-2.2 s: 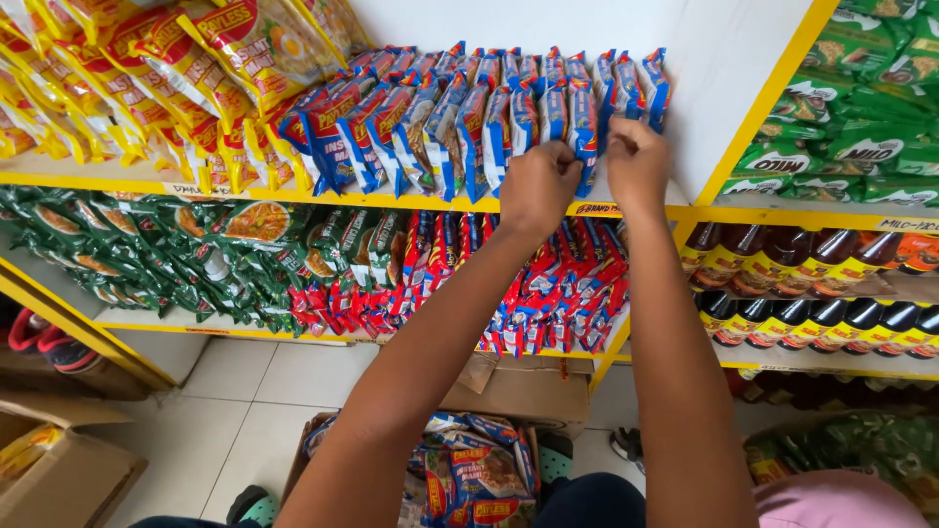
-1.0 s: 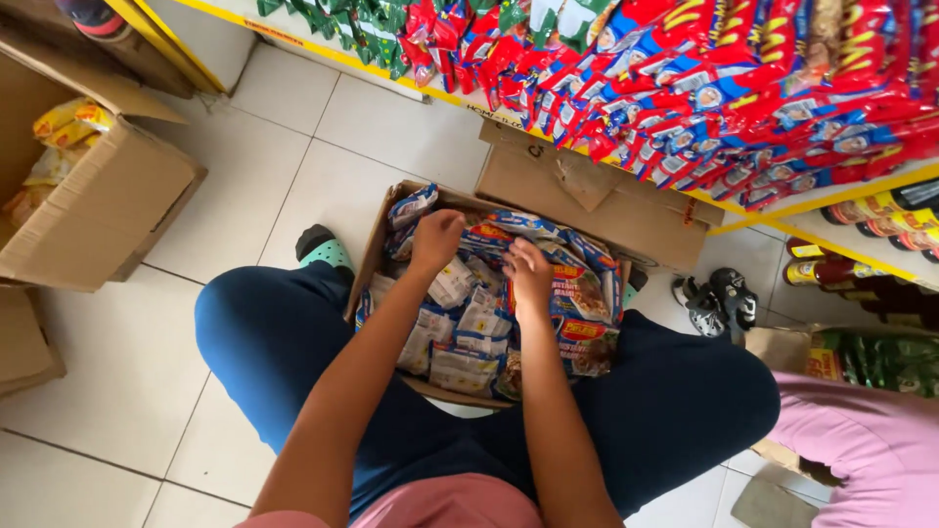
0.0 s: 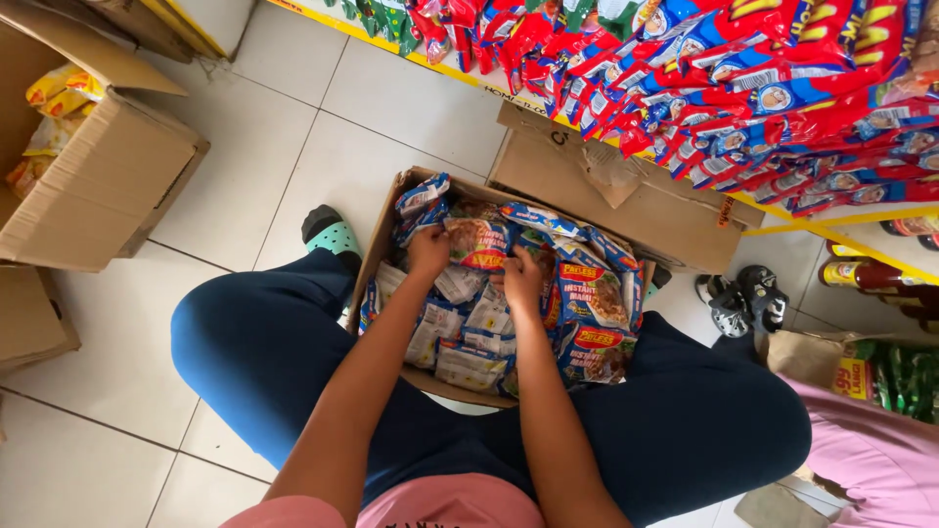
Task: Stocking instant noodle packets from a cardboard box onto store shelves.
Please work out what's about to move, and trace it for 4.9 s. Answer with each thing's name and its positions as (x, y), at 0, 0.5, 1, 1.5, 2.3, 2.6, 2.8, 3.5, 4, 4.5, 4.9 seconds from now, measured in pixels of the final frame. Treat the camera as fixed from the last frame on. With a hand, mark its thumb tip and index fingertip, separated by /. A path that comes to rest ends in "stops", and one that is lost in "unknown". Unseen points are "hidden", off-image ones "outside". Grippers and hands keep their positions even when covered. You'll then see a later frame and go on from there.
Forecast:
blue instant noodle packet: (477, 242) (472, 249) (483, 237) (513, 228) (720, 229) outside outside outside outside outside outside
left hand: (447, 230)/(444, 231) (447, 246)/(443, 246) (453, 234)/(452, 236) (473, 224)/(472, 227) (627, 230)/(626, 216) (853, 239)/(880, 184) outside outside outside outside outside
right hand: (508, 259)/(514, 245) (499, 264)/(503, 250) (512, 256)/(519, 236) (546, 256)/(559, 231) (743, 277)/(807, 239) outside outside outside outside outside outside

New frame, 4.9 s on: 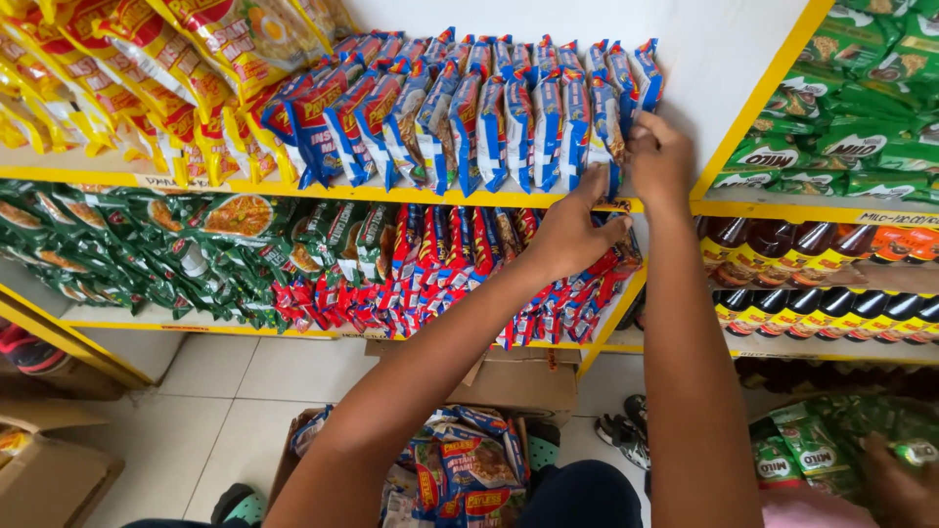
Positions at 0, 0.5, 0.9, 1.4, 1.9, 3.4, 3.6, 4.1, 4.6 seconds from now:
blue instant noodle packet: (606, 128) hidden hidden hidden hidden hidden hidden hidden (609, 164)
blue instant noodle packet: hidden hidden hidden (372, 484) (365, 487) (387, 460) (388, 455) (390, 441) (438, 408)
left hand: (627, 222)/(603, 165) (553, 322)/(542, 267) (410, 429)/(407, 406) (364, 466)/(362, 461) (347, 488)/(348, 482) (358, 461)/(360, 448) (355, 457)/(360, 442) (349, 449)/(356, 429) (387, 418)/(397, 391)
right hand: (639, 130)/(631, 118) (590, 283)/(599, 253) (436, 427)/(436, 408) (398, 507)/(393, 493) (382, 525)/(386, 491) (421, 454)/(426, 451) (424, 450)/(427, 445) (431, 451)/(437, 427) (483, 423)/(499, 392)

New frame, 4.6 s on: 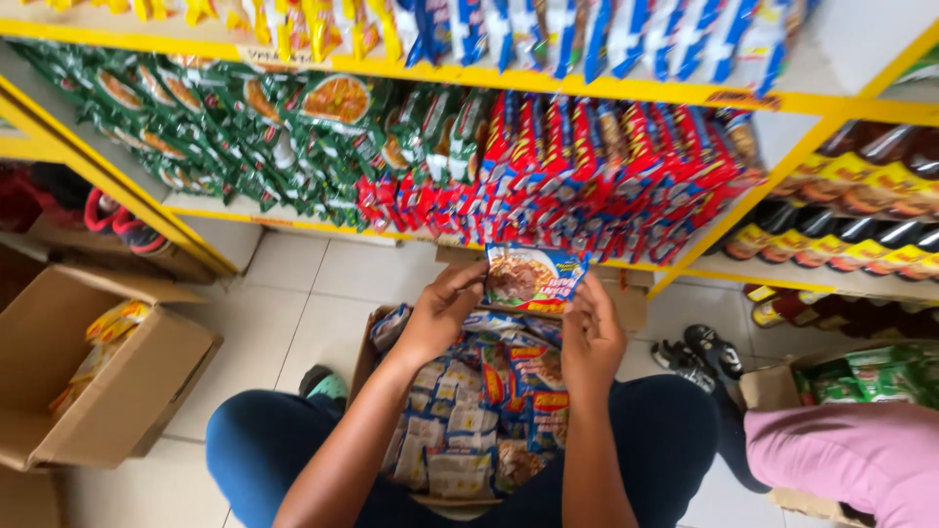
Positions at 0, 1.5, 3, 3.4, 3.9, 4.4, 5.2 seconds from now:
blue instant noodle packet: (534, 280) outside outside hidden hidden hidden hidden
left hand: (478, 289)/(486, 267) (789, 139)/(809, 67) (774, 123)/(778, 49) (692, 207)/(694, 147) (458, 345)/(458, 334) (430, 360)/(424, 351) (420, 360)/(419, 355)
right hand: (570, 304)/(587, 277) (815, 20)/outside (803, 45)/(813, 13) (731, 168)/(744, 144) (486, 348)/(484, 335) (464, 361)/(472, 342) (461, 368)/(473, 352)

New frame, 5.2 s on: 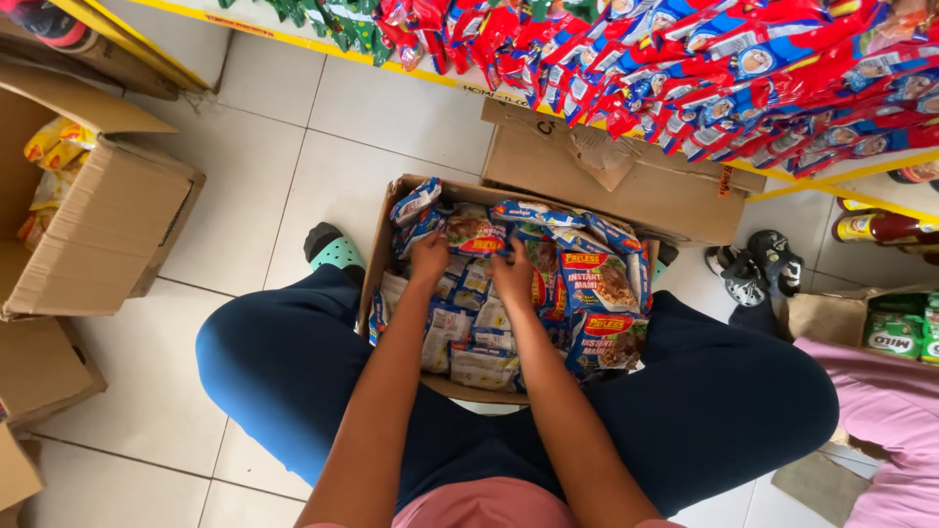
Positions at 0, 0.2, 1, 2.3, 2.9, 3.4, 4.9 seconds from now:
blue instant noodle packet: (474, 235) (472, 242) (471, 246) outside outside outside outside
left hand: (445, 235)/(443, 227) (442, 239)/(441, 237) (439, 241)/(438, 238) (814, 263)/(824, 235) outside outside outside
right hand: (495, 254)/(509, 236) (493, 252)/(504, 244) (500, 249)/(507, 238) outside outside outside outside

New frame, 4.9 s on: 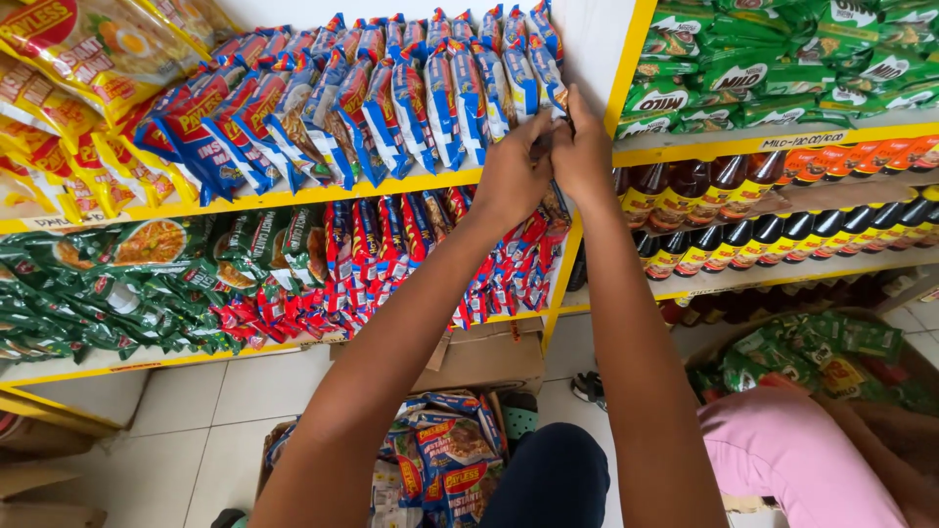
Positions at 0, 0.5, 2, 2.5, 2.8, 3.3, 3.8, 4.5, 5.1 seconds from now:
blue instant noodle packet: (549, 79) (552, 102) hidden hidden hidden hidden hidden hidden hidden
blue instant noodle packet: hidden hidden (392, 490) (408, 508) (404, 509) (387, 498) (387, 486) (377, 501) (377, 499)
left hand: (546, 154)/(552, 109) (538, 184)/(534, 144) (391, 507)/(389, 501) (388, 509)/(390, 504) (388, 507)/(387, 503) (381, 507)/(373, 504) (377, 507)/(374, 497) (373, 510)/(366, 527) (362, 517)/outside
right hand: (561, 122)/(575, 84) (560, 173)/(578, 129) (399, 490)/(392, 472) (414, 499)/(410, 493) (408, 501)/(409, 497) (389, 480)/(395, 474) (399, 479)/(398, 465) (375, 507)/(379, 489) (373, 513)/(386, 489)

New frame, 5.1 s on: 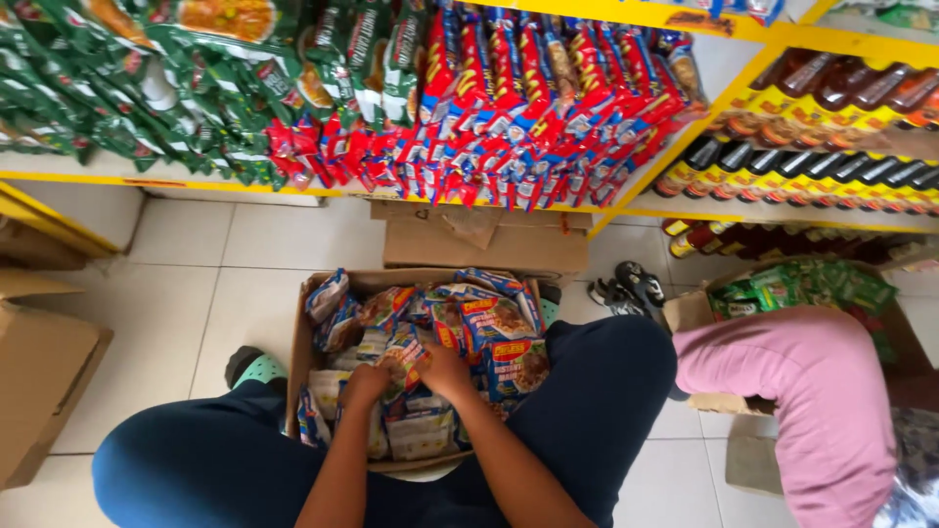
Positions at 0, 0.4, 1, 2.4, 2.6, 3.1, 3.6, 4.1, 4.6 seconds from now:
blue instant noodle packet: (405, 353) (411, 333) (623, 161) outside outside outside outside hidden hidden
left hand: (387, 368)/(374, 378) (381, 342)/(380, 341) (594, 215)/(588, 166) outside outside outside outside (621, 123)/(621, 86) (420, 334)/(421, 329)
right hand: (414, 363)/(423, 345) (434, 338)/(442, 322) (652, 182)/(687, 146) outside outside outside outside (630, 121)/(648, 76) (454, 325)/(458, 307)

